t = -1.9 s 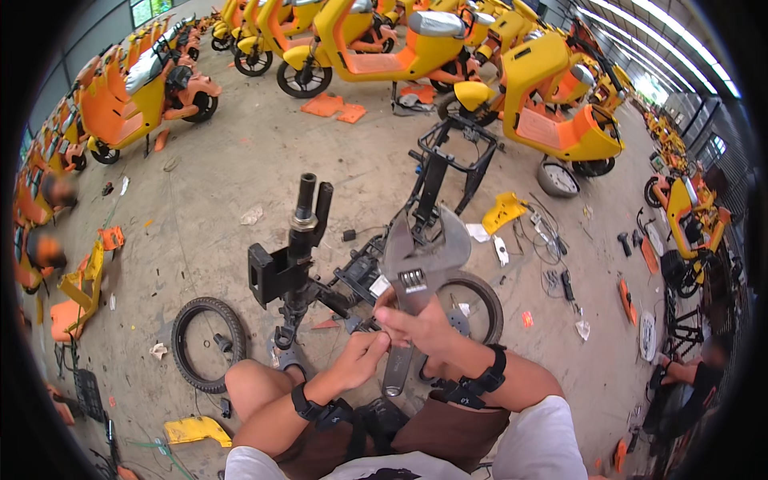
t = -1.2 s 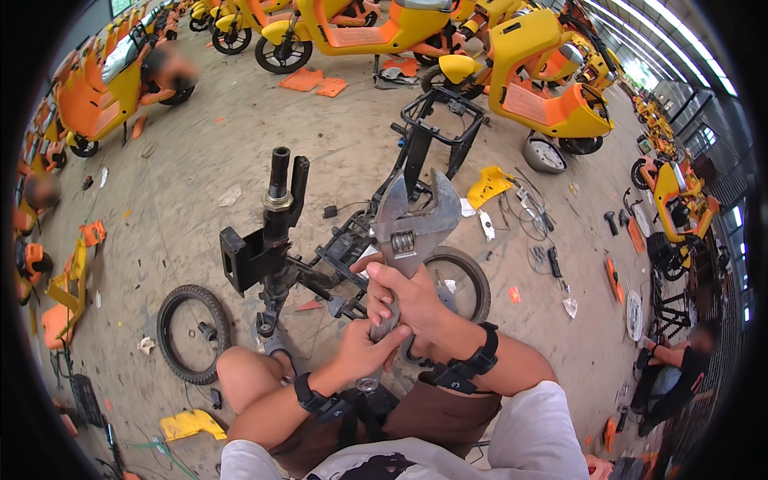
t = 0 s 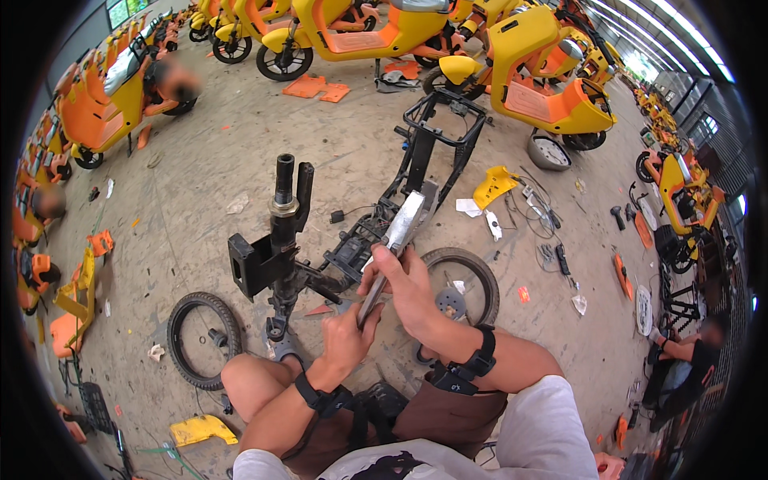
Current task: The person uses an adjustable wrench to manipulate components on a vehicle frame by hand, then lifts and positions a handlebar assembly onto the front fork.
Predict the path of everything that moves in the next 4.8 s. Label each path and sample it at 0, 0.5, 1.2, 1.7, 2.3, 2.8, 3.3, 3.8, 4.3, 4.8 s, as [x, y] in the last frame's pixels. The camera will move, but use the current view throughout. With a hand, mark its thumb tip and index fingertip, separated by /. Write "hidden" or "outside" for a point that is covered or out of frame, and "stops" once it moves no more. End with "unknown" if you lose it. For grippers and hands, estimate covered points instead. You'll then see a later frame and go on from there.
large silver adjustable wrench: [390, 257] [388, 258] [382, 259] [389, 262] [375, 262] [372, 260] [358, 273] [373, 258] [396, 245] [385, 260]
left hand: [375, 310]/[366, 316] [378, 311]/[366, 316] [371, 311]/[359, 317] [376, 312]/[361, 319] [367, 316]/[355, 321] [368, 313]/[358, 314] [367, 319]/[359, 332] [384, 328]/[368, 325] [246, 276]/[218, 262] [268, 279]/[237, 255]
right hand: [379, 249]/[376, 252] [377, 249]/[376, 258] [371, 251]/[371, 257] [374, 249]/[375, 261] [362, 256]/[364, 261] [362, 252]/[363, 260] [336, 280]/[346, 267] [357, 288]/[353, 265] [379, 255]/[390, 233] [355, 266]/[376, 252]

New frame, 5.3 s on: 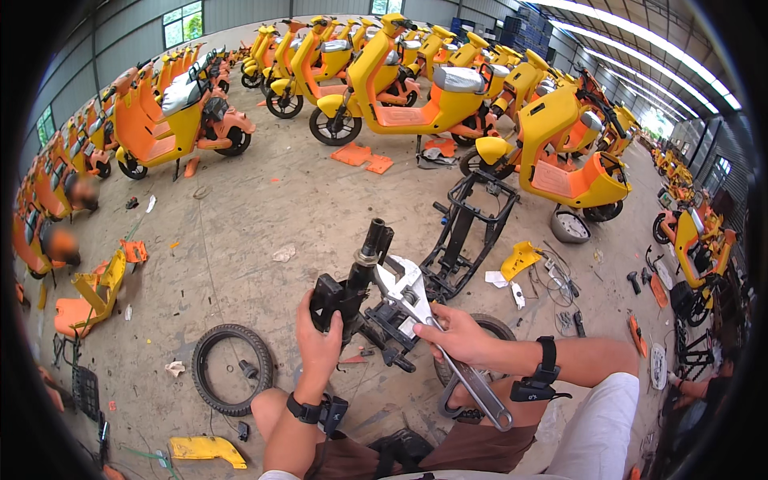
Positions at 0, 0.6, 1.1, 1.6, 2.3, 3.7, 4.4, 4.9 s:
large silver adjustable wrench: [434, 332] [456, 318] [472, 326] [469, 326] [463, 327] [329, 358] [330, 358] [340, 367]
left hand: [336, 315]/[312, 292] [335, 313]/[307, 290] [307, 320]/[286, 300] [292, 355]/[298, 361] [304, 361]/[306, 361] [229, 346]/[229, 342] stops
right hand: [414, 327]/[414, 321] [445, 319]/[447, 306] [463, 319]/[464, 299] [460, 322]/[461, 299] [455, 320]/[456, 294] [338, 367]/[321, 346] [339, 365]/[312, 347] [357, 375]/[322, 359]

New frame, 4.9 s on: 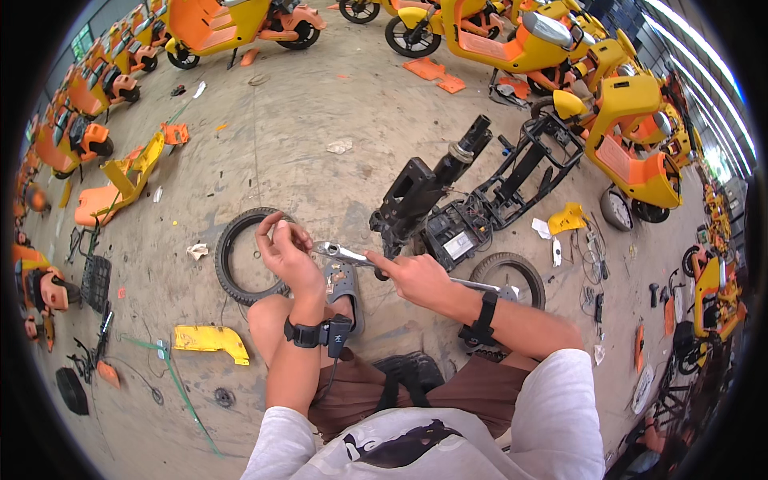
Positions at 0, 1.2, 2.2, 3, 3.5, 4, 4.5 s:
large silver adjustable wrench: [390, 265] [492, 277] [503, 425] [493, 419] hidden hidden hidden
left hand: [280, 221]/[279, 215] [293, 215]/[300, 216] [318, 212]/[320, 220] [329, 221]/[331, 228] [343, 226]/[347, 233] [352, 218]/[350, 216] [353, 212]/[351, 209]
right hand: [404, 278]/[373, 251] [494, 285]/[478, 263] [499, 422]/[500, 425] [489, 426]/[490, 426] [482, 416]/[484, 411] [482, 408]/[484, 401] [498, 420]/[501, 413]

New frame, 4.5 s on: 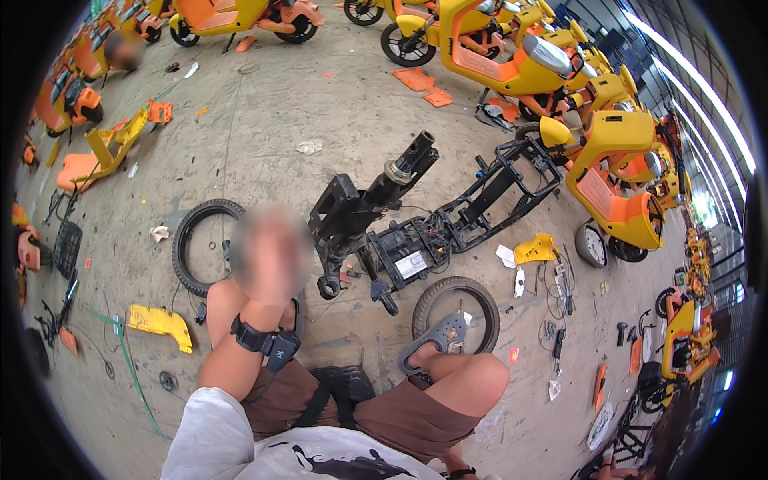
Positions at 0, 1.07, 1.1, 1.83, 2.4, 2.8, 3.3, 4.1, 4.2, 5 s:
large silver adjustable wrench: hidden [515, 246] [504, 244] [465, 242] [459, 235] [460, 236] [459, 239] [452, 246] [443, 246] [410, 276]
left hand: [281, 220]/[281, 216] [297, 219]/[307, 229] [298, 220]/[308, 228] [328, 195]/[322, 179] [323, 197]/[319, 182] [322, 195]/[317, 182] [321, 194]/[317, 182] [352, 200]/[331, 181] stops
right hand: [435, 444]/[440, 438] [493, 254]/[500, 247] [487, 254]/[494, 242] [456, 249]/[464, 215] [451, 243]/[459, 210] [453, 242]/[459, 210] [452, 247]/[457, 212] [447, 250]/[456, 212] [440, 258]/[454, 216] [398, 285]/[420, 230]

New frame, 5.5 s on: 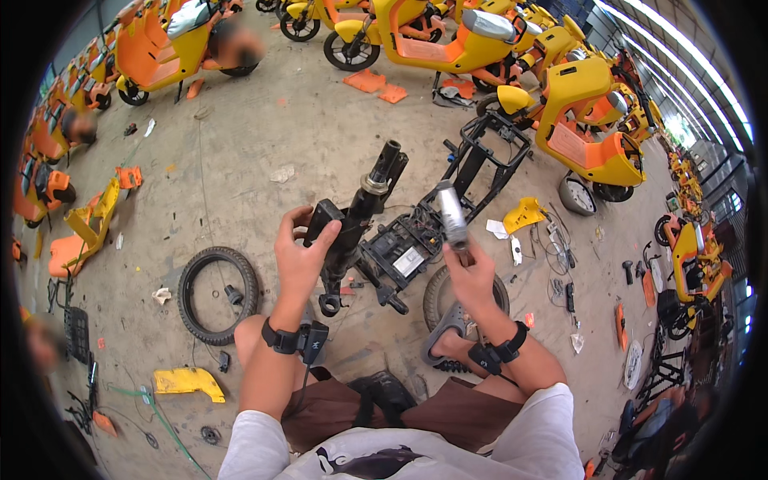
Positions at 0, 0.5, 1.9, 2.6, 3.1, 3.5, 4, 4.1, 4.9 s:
large silver adjustable wrench: [461, 246] [454, 227] [433, 240] [439, 249] [448, 245] [441, 243] [453, 242] [448, 241] [330, 273]
left hand: [336, 221]/[313, 210] [338, 224]/[317, 214] [336, 223]/[315, 214] [414, 241]/[430, 252] [426, 228]/[447, 230] [425, 229]/[444, 233] [413, 246]/[411, 254] [334, 224]/[335, 223] [338, 228]/[320, 212]
right hand: [444, 251]/[454, 224] [449, 230]/[443, 201] [429, 250]/[430, 220] [425, 259]/[442, 200] [453, 280]/[461, 216] [530, 333]/[525, 289] [573, 318]/[550, 313] [572, 324]/[551, 311] [237, 399]/[223, 385]

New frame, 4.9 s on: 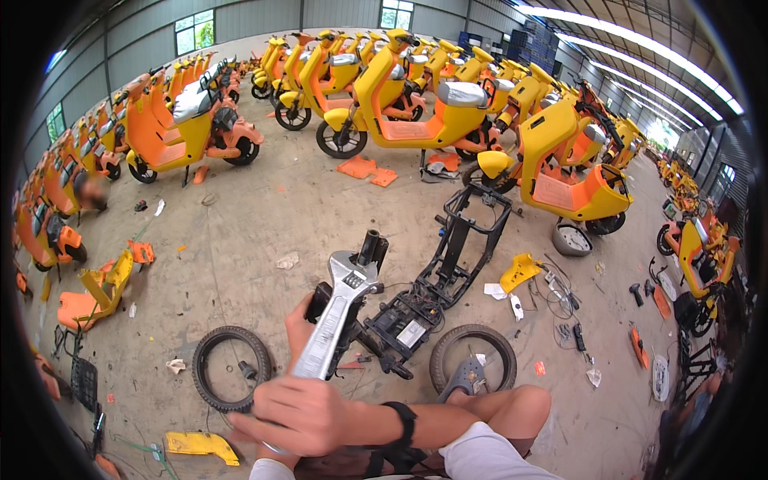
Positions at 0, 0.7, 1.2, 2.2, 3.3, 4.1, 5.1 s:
large silver adjustable wrench: [326, 334] [289, 287] [402, 328] [446, 291] [389, 334] [300, 325] [352, 306]
left hand: [339, 306]/[324, 294] [353, 304]/[332, 289] [348, 304]/[326, 291] [328, 318]/[306, 304] [339, 309]/[319, 297] [345, 308]/[332, 296] [346, 307]/[327, 290]
right hand: [253, 426]/[244, 411] [356, 221]/[348, 196] [563, 431]/[547, 414] [574, 341]/[553, 337] [404, 467]/[393, 433] [222, 389]/[225, 379] [549, 295]/[516, 267]

